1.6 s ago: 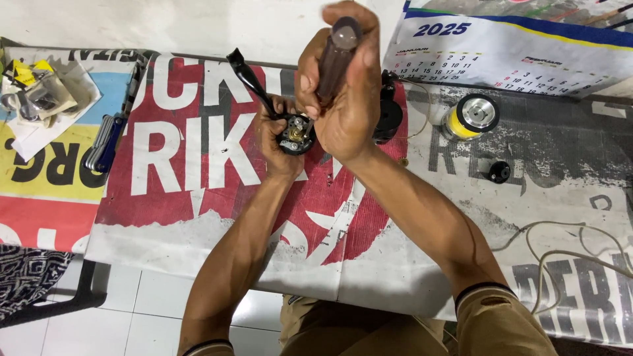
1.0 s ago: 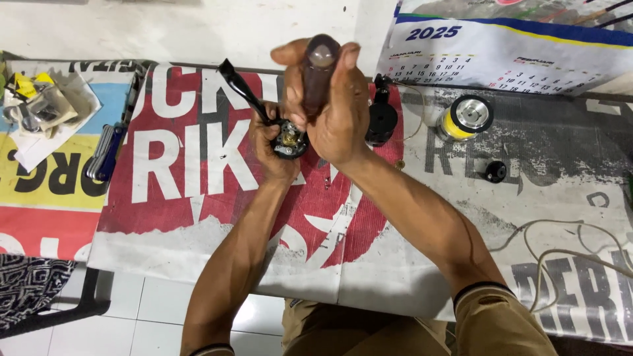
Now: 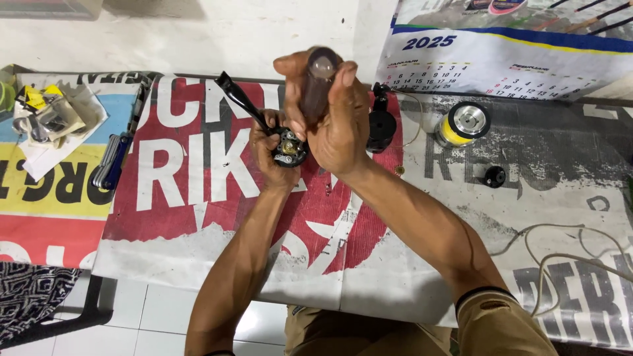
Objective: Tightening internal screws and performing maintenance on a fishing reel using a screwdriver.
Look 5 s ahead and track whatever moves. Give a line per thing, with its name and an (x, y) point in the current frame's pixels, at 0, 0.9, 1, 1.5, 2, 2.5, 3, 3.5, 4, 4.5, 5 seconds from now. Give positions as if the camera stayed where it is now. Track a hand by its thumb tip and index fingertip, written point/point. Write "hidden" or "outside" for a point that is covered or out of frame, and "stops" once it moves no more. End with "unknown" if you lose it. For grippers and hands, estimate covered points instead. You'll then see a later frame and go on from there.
black fishing reel body with silver crank: (287, 146) (289, 146) (289, 147) (290, 147) (288, 145) (289, 145) (278, 139) (259, 131) (263, 134) (276, 152) (282, 158)
clear-handled screwdriver with red collar: (314, 99) (324, 92) (317, 90) (318, 91) (329, 87) (326, 99) (367, 96) (364, 87) (338, 173) (336, 174) (323, 180)
left hand: (278, 138)/(272, 129) (279, 138)/(274, 127) (280, 138)/(274, 129) (283, 139)/(278, 127) (277, 136)/(272, 127) (279, 137)/(274, 129) (264, 130)/(263, 121) (240, 124)/(246, 116) (243, 132)/(248, 114) (250, 146)/(255, 129) (258, 158)/(261, 141)
right hand: (347, 78)/(291, 77) (327, 92)/(324, 69) (323, 86)/(312, 74) (344, 81)/(297, 58) (340, 86)/(325, 65) (363, 81)/(305, 80) (420, 56)/(359, 50) (339, 104)/(345, 104) (348, 186)/(342, 174) (307, 191)/(308, 154) (289, 188)/(295, 151)

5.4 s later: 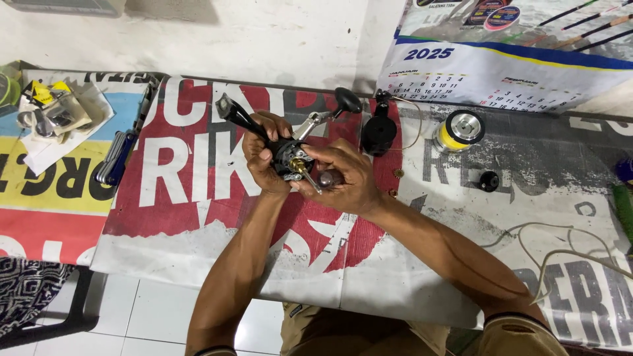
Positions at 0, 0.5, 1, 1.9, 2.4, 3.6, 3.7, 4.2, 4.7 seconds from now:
black fishing reel body with silver crank: (290, 155) (290, 155) (288, 156) (289, 158) (289, 160) (268, 143) (268, 140) (265, 132) (277, 133)
clear-handled screwdriver with red collar: (332, 178) (343, 169) (328, 165) (330, 173) (326, 174) (385, 133) (405, 128) (436, 135) (334, 98)
left hand: (269, 153)/(271, 138) (267, 145)/(283, 132) (268, 142)/(284, 130) (275, 140)/(290, 133) (274, 141)/(291, 135) (256, 138)/(266, 116) (250, 132)/(267, 113) (239, 120)/(275, 103) (259, 110)/(300, 96)
right hand: (298, 183)/(306, 149) (316, 171)/(310, 137) (311, 170)/(293, 142) (309, 175)/(297, 153) (312, 178)/(292, 157) (352, 141)/(341, 102) (369, 134)/(354, 100) (531, 92)/(444, 85) (376, 96)/(337, 76)

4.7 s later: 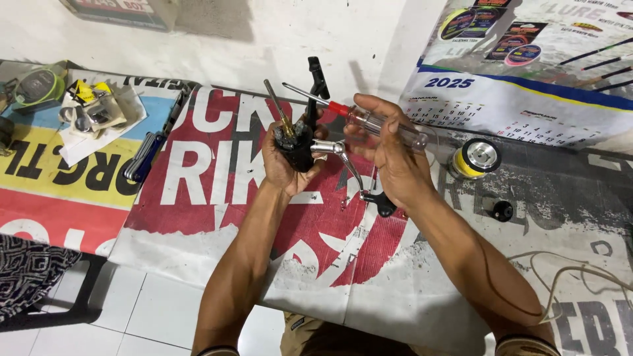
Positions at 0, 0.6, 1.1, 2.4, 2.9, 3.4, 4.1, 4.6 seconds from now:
black fishing reel body with silver crank: (298, 144) (299, 149) (309, 141) (281, 139) (294, 141) (294, 141) stops
clear-handled screwdriver with red collar: (356, 117) (343, 128) (354, 125) (355, 184) (352, 177) (352, 179) stops
left hand: (283, 122)/(322, 112) (283, 121)/(319, 117) (262, 121)/(330, 111) (255, 140)/(302, 93) (271, 150)/(312, 100) (275, 149)/(315, 101) (274, 148)/(313, 99) (283, 147)/(314, 98)
right hand: (396, 118)/(360, 96) (376, 139)/(346, 114) (382, 150)/(369, 115) (375, 202)/(367, 174) (375, 193)/(366, 170) (374, 193)/(364, 170) (376, 198)/(367, 178) (375, 196)/(361, 177)

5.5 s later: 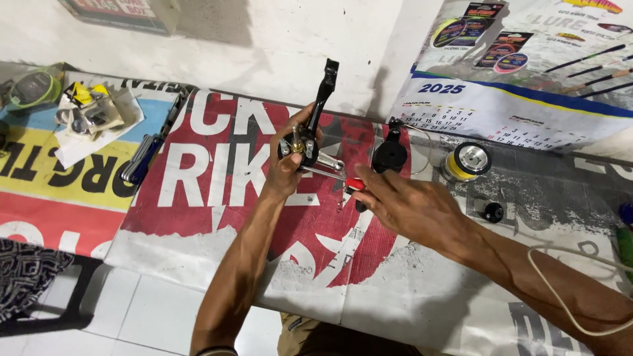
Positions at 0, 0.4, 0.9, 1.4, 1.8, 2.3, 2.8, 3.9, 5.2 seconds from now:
black fishing reel body with silver crank: (303, 147) (300, 147) (296, 148) (296, 147) (293, 145) (288, 137) (290, 135) (291, 138) (278, 135)
clear-handled screwdriver with red collar: (362, 186) (363, 185) (358, 185) (357, 182) (355, 177) (348, 158) (349, 156) (351, 165) (355, 177)
left hand: (297, 160)/(315, 107) (298, 162)/(310, 108) (252, 182)/(305, 106) (243, 181)/(305, 106) (240, 167)/(302, 105) (239, 128)/(301, 108) (246, 123)/(303, 111) (287, 144)/(299, 100) (271, 137)/(282, 96)
right hand: (364, 198)/(360, 172) (361, 193)/(370, 179) (357, 194)/(371, 177) (351, 193)/(366, 169) (351, 192)/(366, 169) (354, 167)/(363, 159) (354, 164)/(364, 156) (352, 176)/(371, 160) (360, 171)/(358, 169)

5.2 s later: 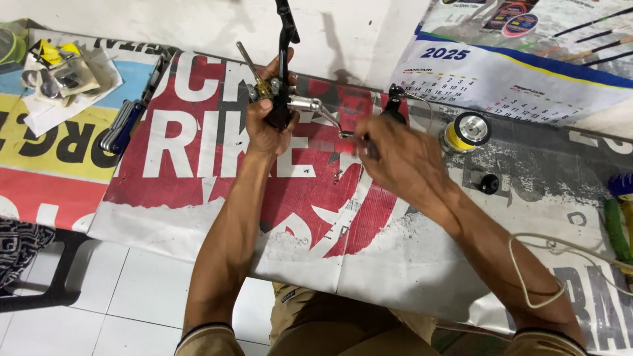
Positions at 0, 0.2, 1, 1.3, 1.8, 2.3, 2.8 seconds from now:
black fishing reel body with silver crank: (277, 100) (264, 97) (271, 98) (279, 106) stops
clear-handled screwdriver with red collar: (360, 146) (323, 207) (322, 181) (337, 141) (344, 130) (342, 135) (340, 137)
left hand: (269, 101)/(281, 57) (250, 95)/(274, 51) (238, 93)/(274, 48) (255, 99)/(283, 51) (257, 99)/(280, 51) (256, 101)/(278, 49) (256, 109)/(278, 52)
right hand: (365, 139)/(364, 137) (325, 204)/(308, 186) (324, 181)/(305, 161) (336, 150)/(339, 133) (346, 136)/(347, 125) (340, 145)/(345, 127) (338, 149)/(350, 129)

